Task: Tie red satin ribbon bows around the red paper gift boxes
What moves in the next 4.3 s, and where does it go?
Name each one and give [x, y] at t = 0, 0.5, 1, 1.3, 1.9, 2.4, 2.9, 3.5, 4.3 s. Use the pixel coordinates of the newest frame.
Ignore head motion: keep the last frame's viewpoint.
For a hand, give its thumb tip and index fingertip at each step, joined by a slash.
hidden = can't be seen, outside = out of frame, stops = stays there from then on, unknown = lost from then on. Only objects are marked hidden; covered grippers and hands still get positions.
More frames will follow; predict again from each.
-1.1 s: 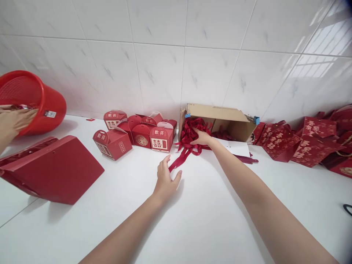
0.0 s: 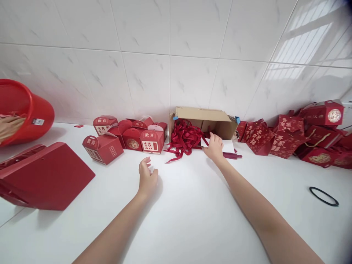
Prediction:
white illustrated wedding card: [221, 146] [224, 120] [182, 150] [173, 169] [157, 184] [140, 212] [137, 228] [131, 235] [135, 230]
plain red gift box: [52, 177] [52, 177] [52, 177] [52, 177] [49, 186] [139, 230] [136, 240] [137, 243] [141, 237]
left hand: [155, 170]/[150, 159] [155, 169]/[150, 159] [173, 175]/[160, 154] [166, 172]/[167, 165] [40, 181]/[30, 180] [123, 218]/[128, 204] [124, 213]/[121, 208] [113, 218]/[117, 211] [111, 215]/[119, 209]
right hand: [206, 148]/[208, 135] [231, 123]/[228, 123] [189, 143]/[190, 142] [175, 164]/[173, 159] [165, 174]/[164, 165] [156, 203]/[148, 186] [151, 204]/[147, 195] [136, 205]/[141, 198] [136, 208]/[142, 198]

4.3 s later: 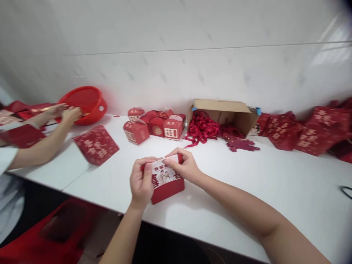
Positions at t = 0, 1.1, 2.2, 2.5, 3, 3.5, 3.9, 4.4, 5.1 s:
white illustrated wedding card: [165, 172] [170, 169] [172, 168] [172, 168] [185, 201] [183, 204] [184, 204] [182, 189] [178, 191]
plain red gift box: [167, 183] [173, 175] [173, 174] [172, 175] [182, 208] [182, 211] [182, 211] [179, 196] [177, 200]
dark red handle strap: hidden hidden [239, 140] [245, 129] [184, 174] [180, 174] [178, 178] [225, 212] [177, 182]
left hand: [150, 163]/[153, 163] [165, 162]/[157, 161] [166, 157]/[159, 162] [167, 158]/[160, 161] [179, 189]/[178, 190] [178, 192]/[178, 193] [178, 191]/[178, 193] [177, 181]/[176, 181] [175, 184]/[176, 181]
right hand: [165, 162]/[168, 159] [233, 150]/[232, 145] [249, 139]/[244, 138] [254, 131]/[250, 130] [197, 172]/[189, 181] [188, 173]/[178, 181] [184, 175]/[176, 182] [243, 185]/[236, 184] [184, 180]/[181, 180]

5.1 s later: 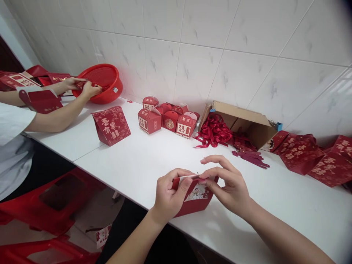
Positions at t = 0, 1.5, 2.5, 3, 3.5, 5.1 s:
white illustrated wedding card: [196, 189] [191, 196] [192, 191] [192, 195] [198, 192] hidden
plain red gift box: [194, 197] [188, 199] [185, 198] [184, 199] [187, 197] [339, 169]
dark red handle strap: [197, 179] [187, 207] [194, 228] [187, 215] [187, 202] hidden
left hand: [193, 181]/[194, 178] [188, 199]/[202, 196] [187, 222]/[203, 217] [183, 213]/[195, 202] [187, 204]/[186, 187] [183, 182]/[178, 172]
right hand: [204, 178]/[202, 178] [209, 214]/[209, 208] [207, 213]/[206, 208] [207, 213]/[206, 208] [207, 204]/[203, 197] [323, 157]/[343, 156]

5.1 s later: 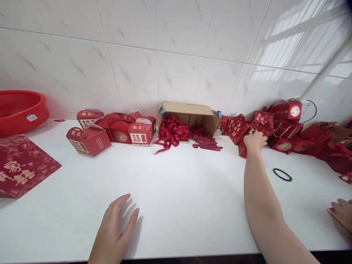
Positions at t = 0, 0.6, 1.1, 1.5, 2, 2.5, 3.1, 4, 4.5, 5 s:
plain red gift box: [245, 146] [226, 164] stops
dark red handle strap: hidden hidden [200, 141] [129, 202] [135, 220] [131, 237] [134, 239] [149, 242] [151, 256] [152, 261]
left hand: [136, 208]/[132, 198] [136, 212]/[133, 200] [126, 219]/[132, 204] [126, 220]/[130, 208] [129, 234]/[138, 218] [129, 238]/[133, 234] [134, 237]/[136, 234] [132, 241]/[138, 241] [128, 251]/[133, 251] [126, 258]/[131, 257]
right hand: [248, 133]/[258, 129] [201, 150]/[196, 144] [198, 141]/[196, 139] [140, 203]/[136, 199] [143, 223]/[129, 228] [140, 233]/[125, 239] [137, 235]/[137, 241] [131, 238]/[137, 233] [136, 250]/[137, 242] [138, 258]/[136, 249]

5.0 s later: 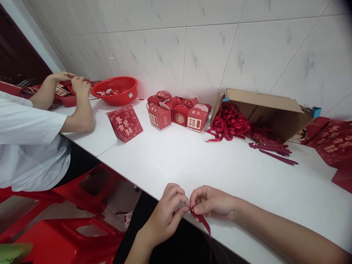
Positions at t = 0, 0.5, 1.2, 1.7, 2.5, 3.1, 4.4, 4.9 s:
red floral gift box with gold characters: [125, 123] [125, 123] [193, 173] [206, 180] [208, 188] [212, 188] [211, 194] [205, 200]
dark red handle strap: [205, 223] [202, 223] [213, 177] [211, 172] [208, 176] [208, 176] [200, 177] [204, 173]
left hand: [184, 208]/[188, 209] [124, 120]/[92, 115] [186, 166]/[186, 168] [198, 174]/[200, 175] [201, 180]/[204, 179] [205, 185]/[204, 181] [182, 187]/[185, 185] [209, 173]/[201, 154]
right hand: [194, 213]/[192, 206] [194, 215]/[191, 208] [211, 178]/[212, 179] [209, 176]/[208, 175] [213, 179]/[211, 179] [216, 176]/[216, 168] [215, 177]/[217, 178] [220, 210]/[217, 209]

